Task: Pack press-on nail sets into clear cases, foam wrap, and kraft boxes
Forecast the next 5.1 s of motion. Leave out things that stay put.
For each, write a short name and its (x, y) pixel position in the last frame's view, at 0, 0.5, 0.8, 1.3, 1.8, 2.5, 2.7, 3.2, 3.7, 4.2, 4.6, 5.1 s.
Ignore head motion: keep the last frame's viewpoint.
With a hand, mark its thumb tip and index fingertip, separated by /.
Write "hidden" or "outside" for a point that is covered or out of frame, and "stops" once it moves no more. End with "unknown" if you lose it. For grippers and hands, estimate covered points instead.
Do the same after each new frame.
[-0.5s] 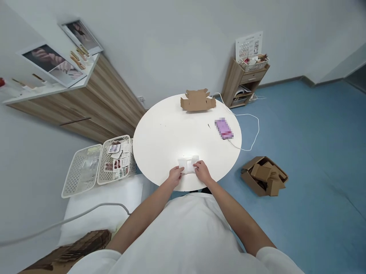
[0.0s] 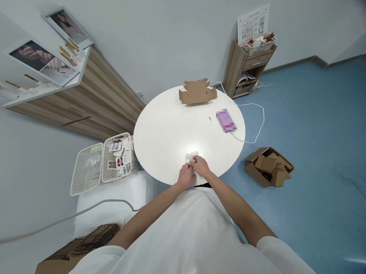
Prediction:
white foam-wrapped nail case: (192, 158) (192, 158) (192, 158) (191, 159) (191, 156) (185, 156) (169, 154) (146, 144) stops
left hand: (194, 175)/(195, 165) (192, 172)/(193, 163) (190, 173)/(194, 163) (189, 165)/(189, 163) (189, 161)/(184, 153) (184, 163)/(180, 158) (168, 161)/(164, 156) (146, 153)/(142, 148) (148, 154)/(141, 149) (153, 173)/(153, 170) (155, 189)/(156, 188) (140, 214)/(141, 210)
right hand: (194, 162)/(193, 161) (195, 168)/(192, 163) (196, 169)/(191, 163) (195, 163)/(195, 163) (195, 155)/(195, 148) (191, 160)/(191, 155) (174, 157)/(175, 151) (152, 149)/(152, 141) (152, 151)/(154, 141) (167, 165)/(168, 161) (165, 170)/(166, 169) (136, 195)/(139, 191)

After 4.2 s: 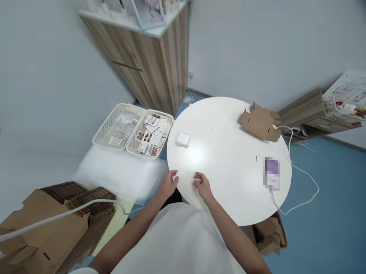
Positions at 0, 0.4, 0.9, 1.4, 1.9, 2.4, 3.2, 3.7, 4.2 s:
kraft cardboard mailer box: (46, 232) (46, 232) (46, 232) (46, 232) (46, 232) (46, 232) (38, 241) outside (51, 224)
left hand: (178, 178)/(178, 173) (174, 199)/(173, 194) (149, 214)/(148, 205) (121, 223)/(125, 213) (121, 218)/(125, 210) (114, 197)/(108, 190) (81, 241)/(83, 234) (34, 268)/(50, 251) (85, 246)/(91, 230)
right hand: (196, 181)/(196, 174) (195, 188)/(194, 185) (160, 198)/(161, 192) (127, 216)/(131, 208) (131, 203)/(136, 195) (124, 188)/(126, 181) (81, 211)/(86, 208) (28, 264)/(42, 235) (95, 216)/(100, 193)

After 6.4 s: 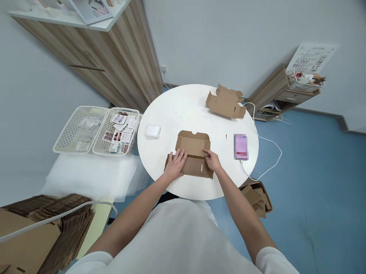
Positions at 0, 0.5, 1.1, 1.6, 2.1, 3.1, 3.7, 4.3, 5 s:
kraft cardboard mailer box: (192, 156) (189, 158) (189, 158) (190, 160) (188, 160) (186, 163) (186, 162) (189, 164) (198, 159)
left hand: (182, 174)/(187, 155) (181, 173)/(188, 155) (170, 169)/(168, 157) (175, 169)/(176, 162) (173, 169)/(176, 163) (176, 184)/(178, 158) (178, 184)/(179, 158) (181, 186)/(181, 161) (190, 182)/(188, 156)
right hand: (208, 158)/(203, 151) (190, 180)/(195, 158) (192, 178)/(194, 156) (192, 179)/(193, 157) (190, 183)/(191, 158) (194, 178)/(204, 164) (199, 178)/(201, 170) (202, 178)/(204, 179) (208, 175)/(209, 172)

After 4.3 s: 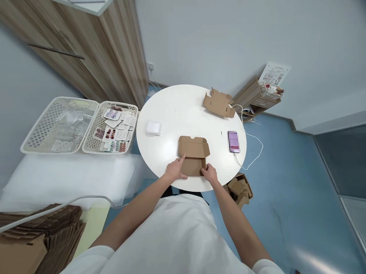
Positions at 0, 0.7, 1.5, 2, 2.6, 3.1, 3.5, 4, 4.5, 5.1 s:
white foam-wrapped nail case: (153, 129) (153, 129) (153, 129) (153, 129) (153, 128) (160, 134) (198, 149) (199, 155) stops
kraft cardboard mailer box: (193, 158) (200, 152) (202, 147) (203, 145) (203, 145) (203, 145) (203, 145) (203, 145) (202, 147) (201, 143)
left hand: (187, 179)/(184, 155) (194, 174)/(191, 150) (190, 164)/(188, 159) (181, 162)/(177, 159) (147, 130)/(142, 126) (155, 137)/(153, 134) (194, 152)/(191, 149) (196, 160)/(196, 158) (192, 154)/(188, 151) (188, 143)/(189, 140)
right hand: (204, 169)/(206, 170) (210, 166)/(209, 164) (213, 163)/(211, 160) (218, 160)/(218, 158) (160, 131)/(163, 129) (165, 138)/(168, 134) (203, 154)/(204, 150) (206, 160)/(207, 156) (212, 156)/(212, 152) (215, 142)/(213, 136)

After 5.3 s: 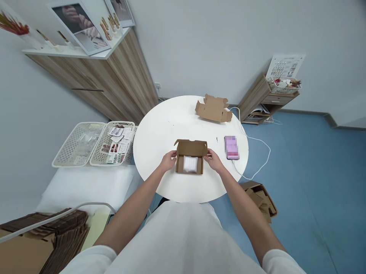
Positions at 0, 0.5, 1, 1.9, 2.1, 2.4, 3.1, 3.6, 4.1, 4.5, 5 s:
kraft cardboard mailer box: (190, 157) (191, 160) (188, 166) (189, 170) (190, 172) (195, 172) (192, 172) stops
left hand: (176, 159)/(179, 153) (177, 162)/(179, 151) (172, 158)/(177, 160) (178, 177)/(177, 169) (179, 178)/(178, 169) (184, 184)/(180, 166) (178, 174)/(177, 163) (178, 173)/(178, 164) (178, 174)/(178, 167) (178, 174)/(179, 166) (177, 169)/(177, 163)
right hand: (205, 158)/(204, 150) (207, 160)/(205, 153) (208, 168)/(203, 158) (202, 179)/(203, 172) (202, 181)/(204, 174) (209, 175)/(207, 171) (209, 170)/(205, 165) stops

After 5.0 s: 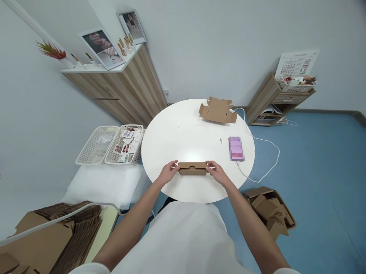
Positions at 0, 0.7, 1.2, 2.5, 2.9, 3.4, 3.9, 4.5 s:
kraft cardboard mailer box: (192, 168) (188, 172) (184, 179) (216, 184) (306, 226) (293, 239) (278, 253) hidden
left hand: (179, 167)/(179, 162) (178, 181)/(177, 177) (178, 184)/(177, 176) (204, 184)/(202, 173) (285, 219)/(283, 203) (294, 226)/(296, 217) (221, 191)/(220, 184) (159, 184)/(159, 181)
right hand: (207, 169)/(205, 164) (200, 185)/(200, 181) (194, 190)/(199, 182) (219, 201)/(227, 192) (296, 242)/(308, 243) (298, 243)/(307, 242) (243, 201)/(243, 194) (178, 181)/(175, 178)

